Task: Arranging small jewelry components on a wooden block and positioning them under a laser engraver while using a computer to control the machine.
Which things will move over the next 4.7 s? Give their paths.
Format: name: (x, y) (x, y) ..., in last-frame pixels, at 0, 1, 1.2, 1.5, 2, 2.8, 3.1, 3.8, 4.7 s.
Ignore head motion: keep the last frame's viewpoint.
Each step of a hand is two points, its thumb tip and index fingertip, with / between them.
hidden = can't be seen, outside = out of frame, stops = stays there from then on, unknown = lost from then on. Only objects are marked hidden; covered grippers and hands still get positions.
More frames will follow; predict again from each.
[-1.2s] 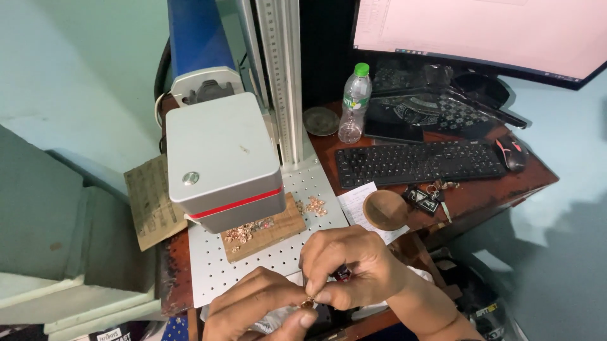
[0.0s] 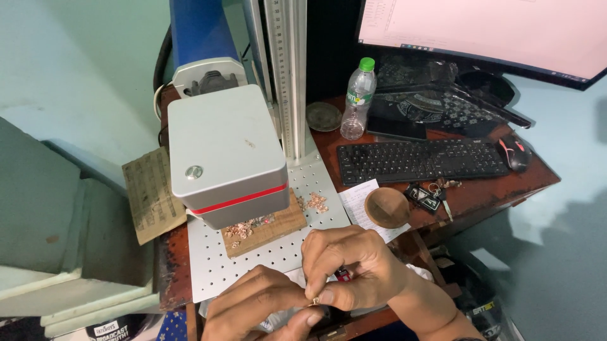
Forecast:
small rose-gold jewelry piece: hidden hidden hidden hidden hidden (307, 301) (300, 297) (280, 285) hidden
left hand: (323, 304)/(317, 304) (185, 303)/(211, 284) (190, 294)/(213, 278) (190, 292)/(212, 278) (220, 275)/(218, 263) (306, 299)/(304, 306) (299, 294)/(298, 304) (273, 291)/(268, 284) (178, 308)/(194, 285)
right hand: (317, 294)/(310, 292) (292, 200)/(297, 199) (255, 219)/(261, 214) (255, 217)/(267, 218) (256, 229)/(260, 227) (320, 314)/(316, 301) (316, 301)/(308, 290) (287, 283)/(279, 276) (267, 217)/(267, 218)

